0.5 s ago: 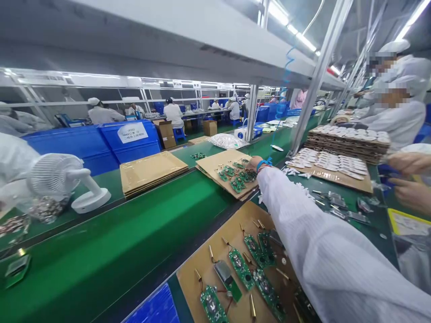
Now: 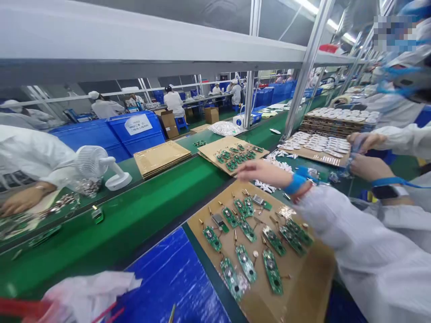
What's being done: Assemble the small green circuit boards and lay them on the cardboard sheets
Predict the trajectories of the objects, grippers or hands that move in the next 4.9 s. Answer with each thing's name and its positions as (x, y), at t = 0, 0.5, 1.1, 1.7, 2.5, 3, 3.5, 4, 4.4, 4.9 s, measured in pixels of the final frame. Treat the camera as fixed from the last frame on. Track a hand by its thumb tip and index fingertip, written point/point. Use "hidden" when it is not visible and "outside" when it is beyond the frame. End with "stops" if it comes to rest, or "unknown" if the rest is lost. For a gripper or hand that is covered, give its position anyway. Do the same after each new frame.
green circuit board with brass tube: hidden (277, 320) (272, 305) (274, 307) (276, 309) stops
green circuit board with brass tube: hidden hidden hidden hidden outside outside outside outside outside (300, 245)
right hand: (239, 174)/(236, 173) outside/(267, 304) (283, 322)/(274, 304) unknown

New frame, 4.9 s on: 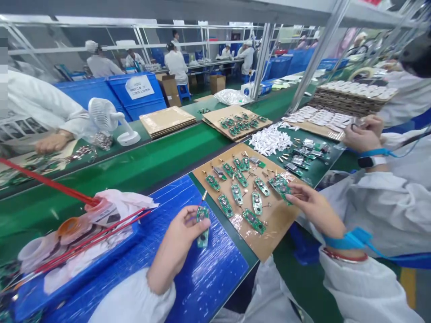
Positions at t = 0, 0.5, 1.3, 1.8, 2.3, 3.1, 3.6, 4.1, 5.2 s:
green circuit board with brass tube: (203, 226) (236, 190) (191, 163) (166, 148) (225, 248) (222, 254) hidden hidden hidden
green circuit board with brass tube: (281, 188) (272, 205) (274, 207) (274, 207) (274, 207) (274, 207) (274, 207) hidden hidden
left hand: (211, 217)/(201, 210) (248, 190)/(233, 187) (169, 151)/(165, 149) (180, 143)/(178, 143) (215, 246)/(226, 217) (203, 320)/(187, 231) unknown
right hand: (284, 196)/(285, 188) (272, 198)/(270, 191) (266, 159)/(268, 162) (273, 173)/(267, 174) (238, 255)/(234, 239) (241, 265)/(235, 249) unknown

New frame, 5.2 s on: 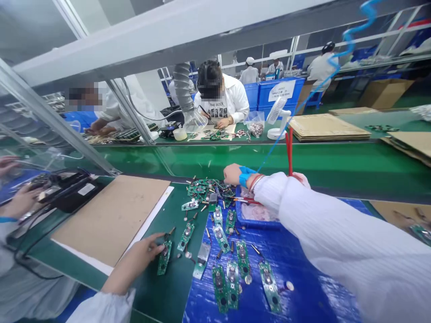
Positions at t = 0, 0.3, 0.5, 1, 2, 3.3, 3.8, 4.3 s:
green circuit board with brass tube: hidden hidden (209, 182) (194, 178) (272, 238) hidden hidden (344, 207)
green circuit board with brass tube: hidden hidden hidden (237, 165) (379, 266) outside outside hidden
left hand: (164, 238)/(165, 233) (201, 184)/(202, 180) (214, 182)/(213, 179) (205, 176)/(198, 171) (294, 247)/(261, 224) unknown

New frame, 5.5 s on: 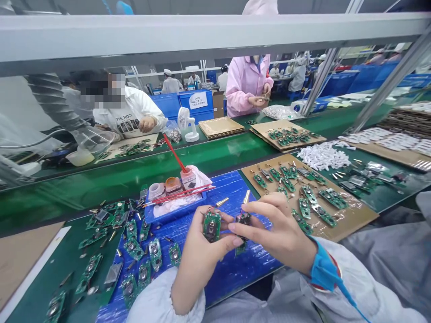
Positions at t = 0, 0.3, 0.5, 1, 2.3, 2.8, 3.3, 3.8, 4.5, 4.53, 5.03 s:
green circuit board with brass tube: (211, 225) (210, 228) (208, 231) (212, 242) (260, 179) (260, 175) hidden hidden hidden hidden hidden
green circuit board with brass tube: (242, 226) (242, 228) (243, 229) (245, 233) (294, 159) hidden hidden hidden hidden hidden hidden
green circuit board with silver battery: hidden hidden hidden hidden hidden hidden hidden (120, 219) (64, 228) (67, 235) (154, 257)
green circuit board with silver battery: hidden hidden hidden hidden hidden hidden hidden hidden (107, 183) (108, 189) (192, 225)
left hand: (240, 234)/(219, 218) (237, 234)/(215, 220) (237, 236)/(214, 220) (237, 240)/(214, 228) (259, 176)/(253, 175) (270, 178)/(254, 173) (124, 212)/(126, 209) (131, 212)/(134, 209) (40, 228)/(70, 227) (43, 231)/(72, 232) (143, 267)/(151, 248)
right hand: (254, 216)/(232, 225) (259, 228)/(258, 206) (257, 234)/(256, 211) (258, 238)/(258, 218) (287, 153)/(290, 152) unknown

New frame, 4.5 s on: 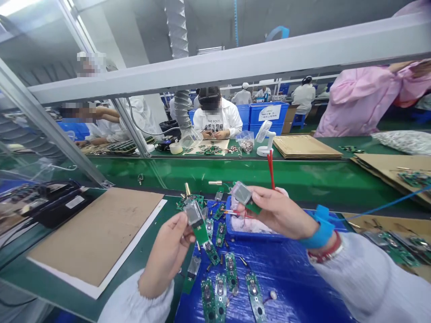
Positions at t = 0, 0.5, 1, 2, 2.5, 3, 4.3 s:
green circuit board with silver battery: (195, 219) outside outside hidden hidden (411, 275) outside
green circuit board with silver battery: (243, 196) outside outside outside hidden hidden hidden
left hand: (186, 209)/(195, 216) outside/(306, 303) outside unknown
right hand: (249, 190)/(236, 192) outside/(386, 302) outside outside unknown

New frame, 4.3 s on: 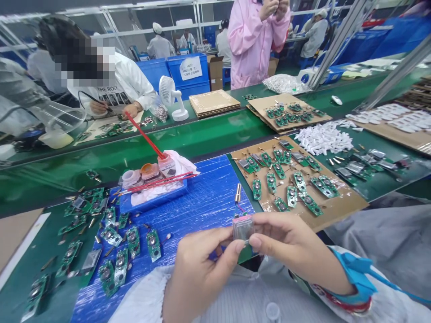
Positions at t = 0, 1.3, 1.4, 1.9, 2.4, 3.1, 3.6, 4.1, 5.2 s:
green circuit board with silver battery: (243, 230) (269, 152) (267, 150) hidden hidden hidden hidden hidden hidden
green circuit board with brass tube: hidden (118, 164) (118, 164) (118, 163) (70, 172) (112, 177) hidden hidden hidden
green circuit board with brass tube: hidden hidden hidden hidden hidden hidden (124, 176) (74, 169) (131, 318)
right hand: (247, 241)/(236, 234) (262, 134)/(264, 136) (261, 133)/(263, 138) (244, 137)/(246, 139) (167, 188)/(169, 192) (113, 167)/(116, 163) unknown

